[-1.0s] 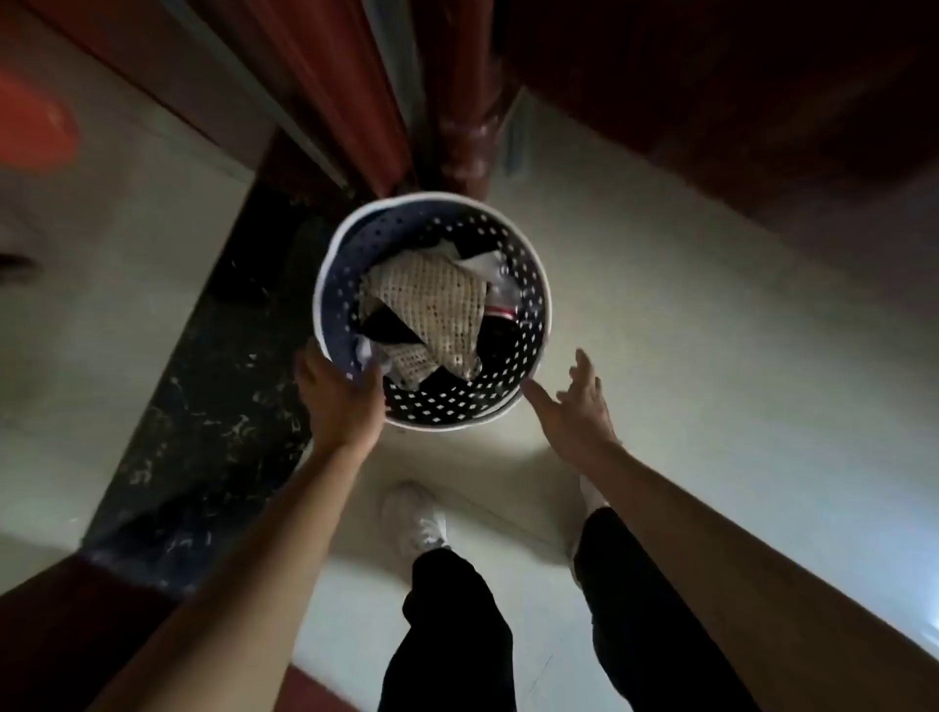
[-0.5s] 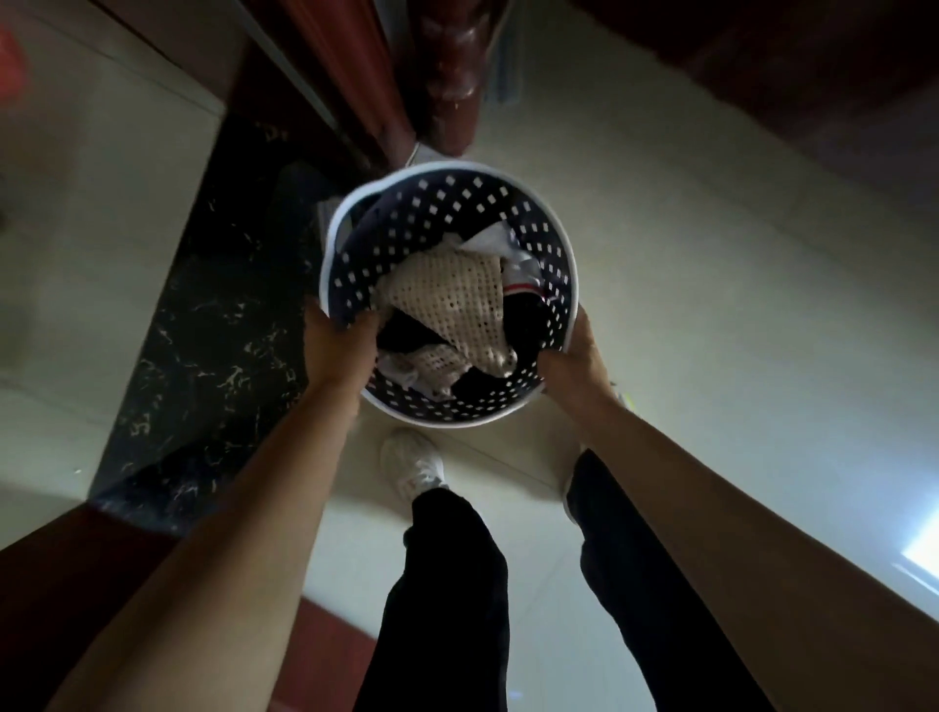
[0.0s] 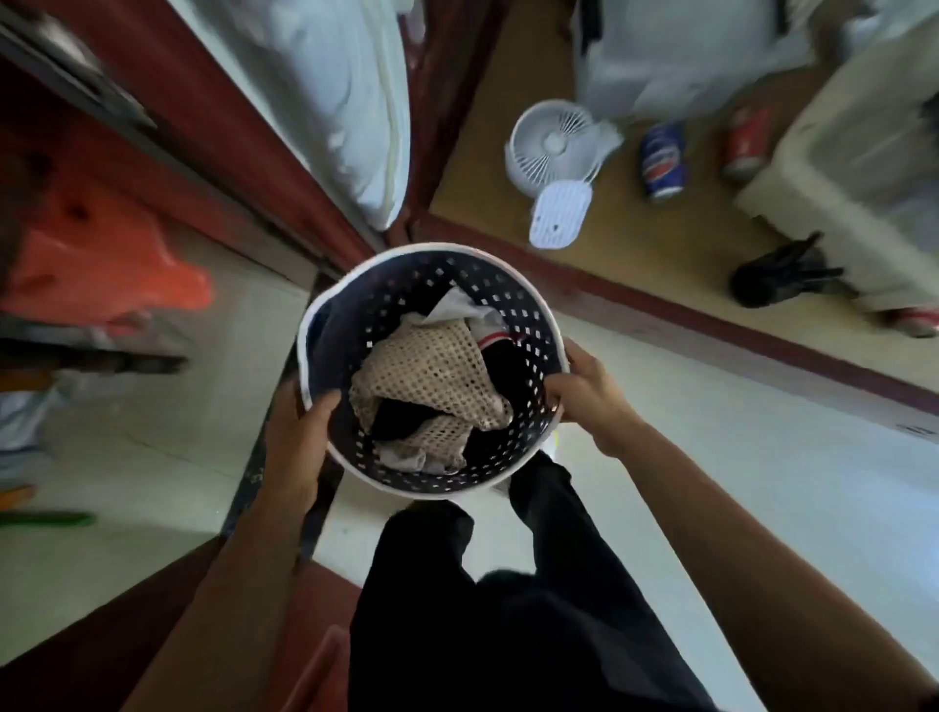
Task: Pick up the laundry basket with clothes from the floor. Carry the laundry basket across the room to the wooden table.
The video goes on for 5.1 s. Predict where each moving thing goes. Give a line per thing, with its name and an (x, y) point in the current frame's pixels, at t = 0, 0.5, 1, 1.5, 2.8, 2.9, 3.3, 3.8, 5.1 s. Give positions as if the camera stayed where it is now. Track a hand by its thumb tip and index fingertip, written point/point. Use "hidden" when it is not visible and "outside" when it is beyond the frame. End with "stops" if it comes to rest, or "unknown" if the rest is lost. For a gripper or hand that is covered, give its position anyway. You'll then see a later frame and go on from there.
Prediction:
perforated laundry basket with clothes: (433, 370) (588, 370) outside outside outside outside outside outside outside
left hand: (339, 394)/(336, 377) (418, 257)/(435, 185) outside outside outside outside outside outside outside
right hand: (552, 401)/(527, 360) (737, 506)/(809, 432) outside outside outside unknown

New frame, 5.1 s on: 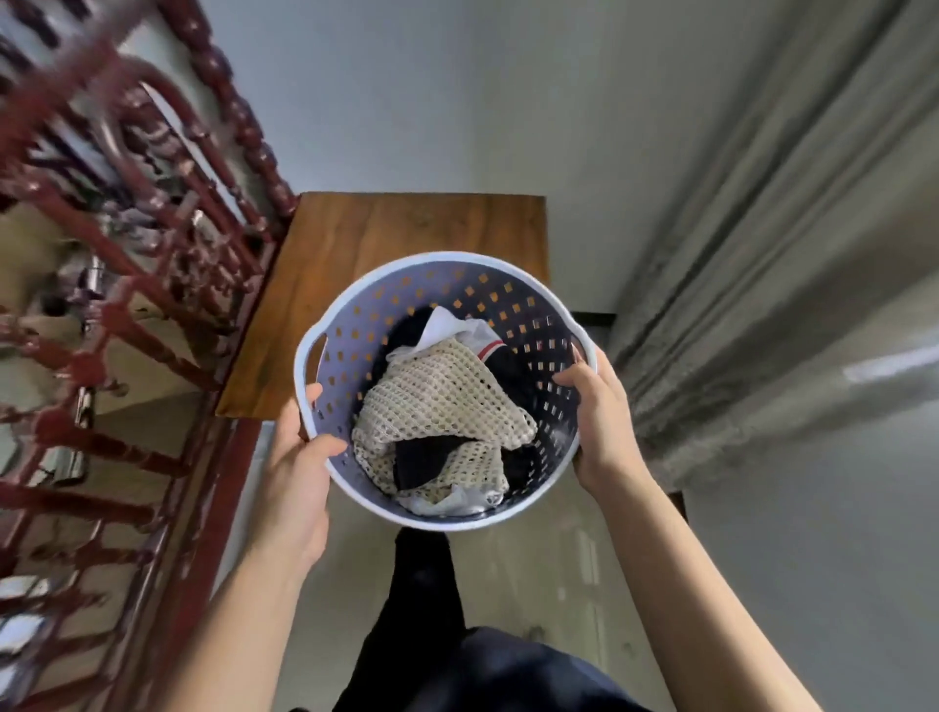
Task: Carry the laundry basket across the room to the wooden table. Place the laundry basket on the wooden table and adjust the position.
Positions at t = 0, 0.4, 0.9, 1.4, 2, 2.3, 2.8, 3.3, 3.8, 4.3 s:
perforated laundry basket with clothes: (445, 391) (399, 259) (393, 228) (398, 226) (339, 179) (323, 164) (311, 146) (307, 146) (304, 151) (298, 152)
left hand: (339, 441)/(327, 386) (328, 295)/(326, 266) (332, 266)/(330, 244) (390, 290)/(378, 301) (324, 237)/(307, 253) (299, 224)/(292, 230) (288, 202)/(281, 211) (291, 189)/(286, 211) (274, 193)/(270, 186) (286, 205)/(259, 193)
right hand: (556, 384)/(545, 335) (482, 282)/(476, 239) (464, 238)/(473, 222) (431, 267)/(452, 248) (351, 216)/(390, 230) (337, 212)/(369, 212) (353, 181)/(359, 162) (370, 190)/(354, 153) (352, 172)/(382, 157) (337, 183)/(369, 175)

